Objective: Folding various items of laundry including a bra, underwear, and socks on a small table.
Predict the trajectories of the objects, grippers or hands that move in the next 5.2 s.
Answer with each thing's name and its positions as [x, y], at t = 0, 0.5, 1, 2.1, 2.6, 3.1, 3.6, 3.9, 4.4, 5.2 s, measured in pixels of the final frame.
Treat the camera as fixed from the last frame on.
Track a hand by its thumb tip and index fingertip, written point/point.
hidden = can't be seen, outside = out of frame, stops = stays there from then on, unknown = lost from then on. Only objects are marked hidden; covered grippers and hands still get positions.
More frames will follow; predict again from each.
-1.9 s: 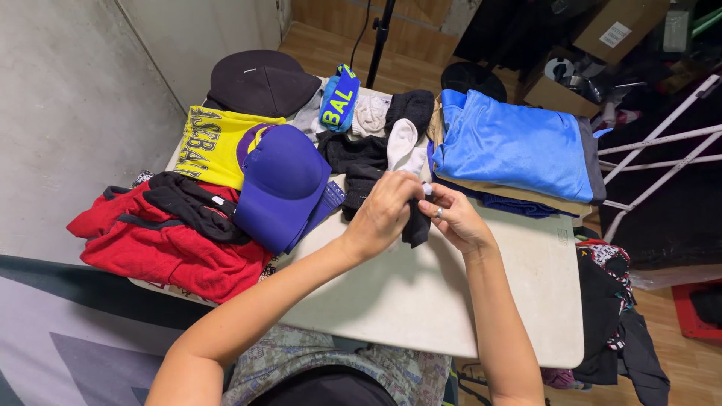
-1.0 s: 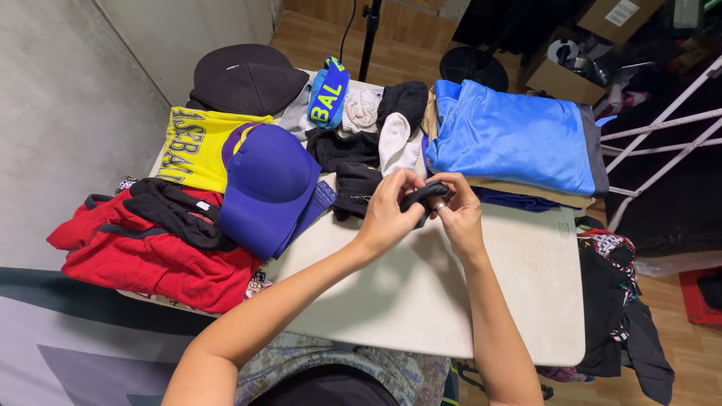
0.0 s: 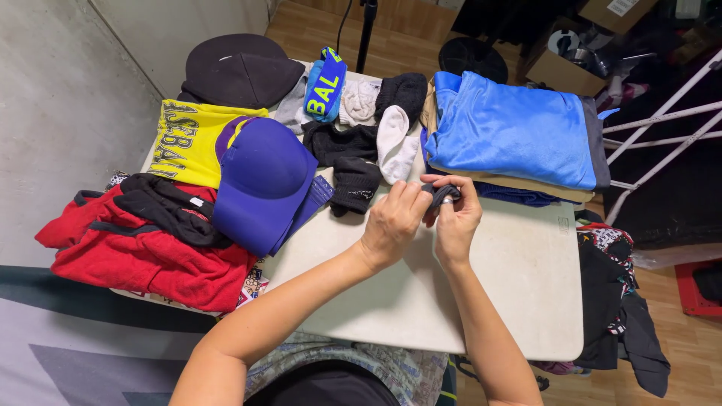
black underwear: [440, 196] [422, 193] [413, 200] [409, 181] [412, 186] [419, 191] [430, 192] [429, 192] [415, 185] [415, 189]
left hand: [420, 208]/[421, 200] [406, 198]/[410, 181] [399, 199]/[398, 184] [395, 183]/[392, 175] [398, 191]/[391, 184] [407, 200]/[408, 189] [422, 203]/[414, 184] [411, 194]/[410, 183] [404, 186]/[399, 176] [390, 187]/[394, 171]
right hand: [443, 194]/[439, 184] [439, 189]/[440, 183] [425, 195]/[424, 185] [439, 198]/[425, 175] [422, 196]/[426, 180] [428, 192]/[436, 179] [442, 191]/[454, 188] [441, 190]/[455, 188] [438, 188]/[433, 176] [437, 189]/[434, 182]

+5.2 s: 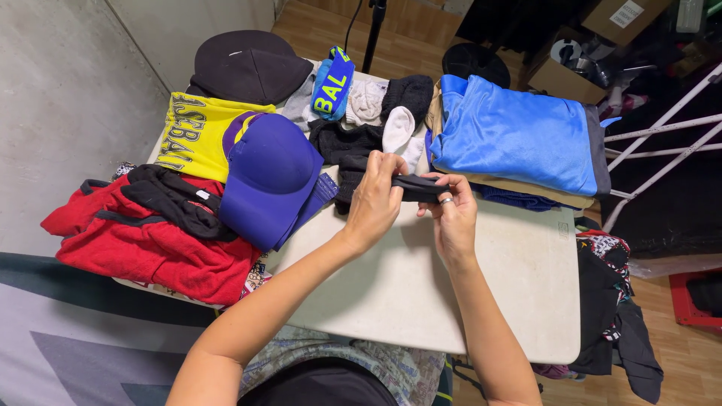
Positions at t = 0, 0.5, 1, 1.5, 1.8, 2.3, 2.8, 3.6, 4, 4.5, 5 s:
black underwear: [419, 188] [421, 182] [420, 185] [416, 200] [423, 198] [411, 192] [407, 188] [400, 192] [364, 191] [172, 178] [153, 191]
left hand: [393, 186]/[398, 170] [415, 198]/[407, 171] [409, 196]/[408, 190] [404, 211]/[395, 204] [416, 215]/[408, 194] [396, 191]/[393, 180] [375, 187]/[378, 186] [390, 189]/[393, 180] [354, 194]/[350, 178] [163, 174]/[192, 169] [122, 178]/[127, 151]
right hand: [440, 190]/[437, 182] [446, 194]/[441, 164] [442, 186]/[436, 179] [431, 197]/[441, 188] [438, 195]/[447, 192] [438, 189]/[432, 182] [424, 192]/[427, 188] [428, 193]/[434, 177] [385, 209]/[383, 187] [293, 186]/[303, 160] [304, 202]/[313, 198]

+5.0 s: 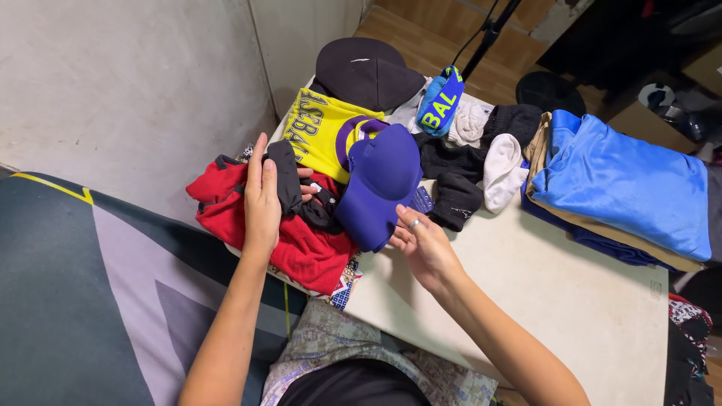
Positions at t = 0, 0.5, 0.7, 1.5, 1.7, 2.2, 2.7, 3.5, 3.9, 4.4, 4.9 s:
black underwear: [283, 176] [278, 174] [275, 172] [276, 173] [267, 164] [270, 164] [316, 174] [390, 239] [399, 238] [402, 227] [402, 227]
purple-blue bra: [381, 183] [398, 106] [398, 86] [361, 145] [366, 134] [370, 136] [370, 136] [370, 136] [370, 136] [370, 136] [376, 134]
left hand: [267, 160]/[267, 136] [280, 172]/[262, 132] [271, 166]/[255, 131] [254, 167]/[265, 132] [259, 171]/[256, 120] [269, 174]/[268, 119] [313, 165]/[320, 145] [384, 224]/[391, 204] [385, 236]/[403, 225] [404, 202]/[398, 170] [373, 132]/[356, 119]
right hand: [403, 209]/[405, 206] [422, 138]/[409, 121] [433, 98]/[421, 66] [397, 148]/[387, 123] [403, 133]/[396, 106] [447, 165]/[451, 162] [468, 197]/[486, 214] [514, 191]/[499, 207] [529, 193]/[514, 205] [516, 193]/[504, 204] [511, 194]/[499, 205]

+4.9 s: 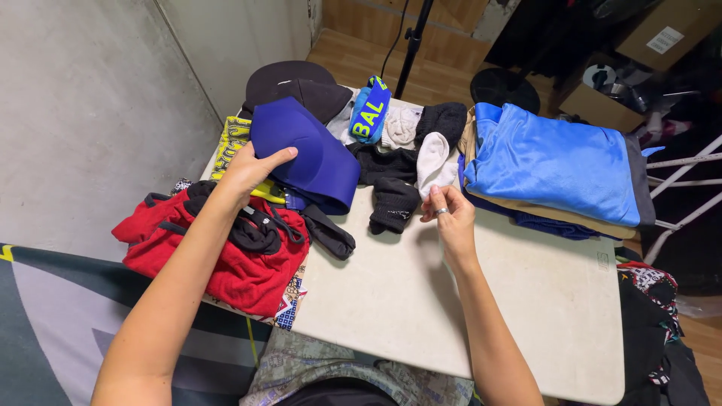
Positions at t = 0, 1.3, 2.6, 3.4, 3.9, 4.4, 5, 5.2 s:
purple-blue bra: [301, 151] [260, 137] stops
plain white sock: [435, 165] [433, 167] [467, 194] [475, 203] [467, 202] [469, 197] stops
stained off-white sock: [399, 125] [399, 125] [412, 123] [391, 194] stops
white sock with black checkered pattern: hidden hidden [428, 116] [428, 116] [418, 114] [429, 125] [422, 144] [417, 118]
left hand: [291, 149]/[279, 140] [350, 191]/[343, 164] [400, 126]/[405, 119] [383, 121]/[384, 114] [398, 114]/[393, 111] [407, 115]/[408, 118] [416, 122]/[426, 133] [408, 103]/[417, 109]
right hand: [434, 188]/[426, 199] [423, 207]/[428, 189] [493, 193]/[496, 161] [504, 186]/[504, 169] [497, 186]/[494, 166] [496, 188]/[495, 167] [495, 188]/[498, 169] [498, 190]/[501, 169]

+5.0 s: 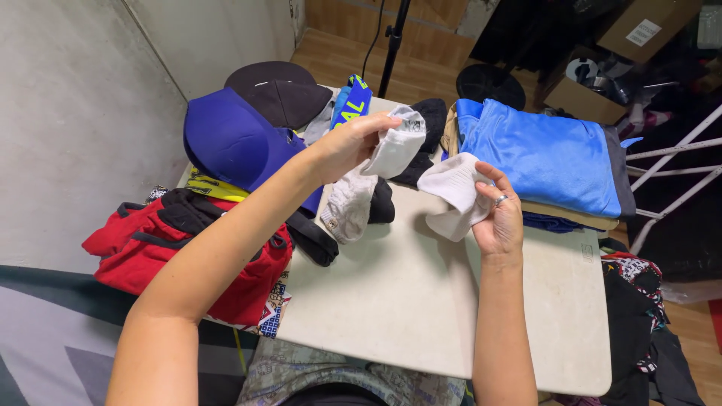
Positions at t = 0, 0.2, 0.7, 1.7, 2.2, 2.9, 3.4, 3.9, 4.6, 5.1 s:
white sock with black checkered pattern: [397, 142] [391, 115] [351, 114] [363, 195] stops
blue underwear with neon lettering: [351, 103] [351, 103] [352, 103] [355, 103] [374, 80] [378, 124] stops
black and white sock: hidden hidden hidden hidden [331, 97] [351, 102] [333, 89] [317, 82] [350, 101] [350, 101]
gray and white sock: [319, 122] [319, 122] [319, 122] [319, 122] [319, 122] [319, 122] [319, 122] [319, 122] [319, 122] [335, 109]
left hand: [395, 119]/[406, 130] [385, 100]/[396, 106] [361, 90]/[351, 92] [364, 133]/[342, 92] [384, 99]/[358, 73] [345, 120]/[335, 106] [330, 74]/[330, 63] [311, 79]/[326, 47] [331, 107]/[328, 37] [338, 109]/[338, 91]
right hand: [479, 185]/[481, 165] [482, 186]/[485, 165] [484, 188]/[489, 162] [483, 191]/[493, 162] [483, 188]/[491, 160] [482, 190]/[488, 161] [481, 189]/[488, 161] [477, 193]/[486, 162] stops

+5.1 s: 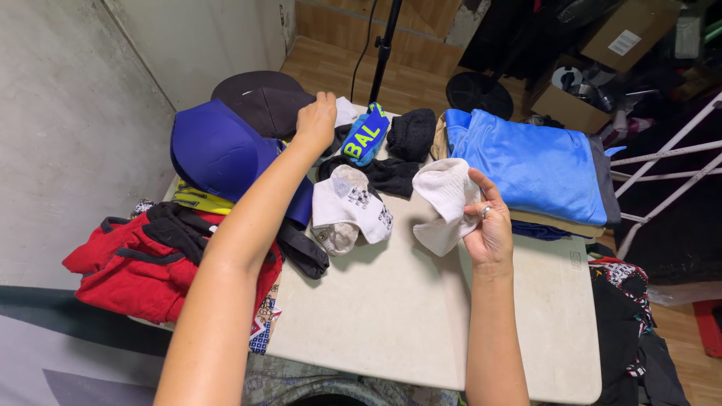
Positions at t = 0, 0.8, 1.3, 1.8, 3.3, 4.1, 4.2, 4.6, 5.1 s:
plain white sock: [446, 203] [446, 206] [449, 202] [454, 205] [415, 257] stops
white sock with black checkered pattern: [352, 206] [352, 206] [352, 206] [352, 206] [364, 199] [409, 207] [417, 207] [421, 206] [458, 207]
black and white sock: [344, 117] [347, 118] [344, 125] [337, 138] [317, 128] [297, 197] [307, 206] [328, 207] [311, 268]
gray and white sock: [334, 127] [356, 107] [361, 123] [331, 112] [151, 162] outside [68, 205] [190, 200] [141, 205]
left hand: [329, 120]/[327, 103] [337, 115]/[323, 102] [345, 126]/[345, 106] [343, 101]/[329, 85] [292, 102]/[297, 115] [304, 152]/[306, 155] [312, 156]/[321, 160] [328, 151]/[340, 159] [328, 92]/[352, 92]
right hand: [465, 210]/[472, 171] [465, 214]/[470, 176] [466, 215]/[480, 174] [470, 217]/[491, 172] [406, 212]/[398, 194] [452, 202]/[456, 199] [459, 197]/[463, 189] [460, 197]/[466, 185] [481, 183]/[483, 166]

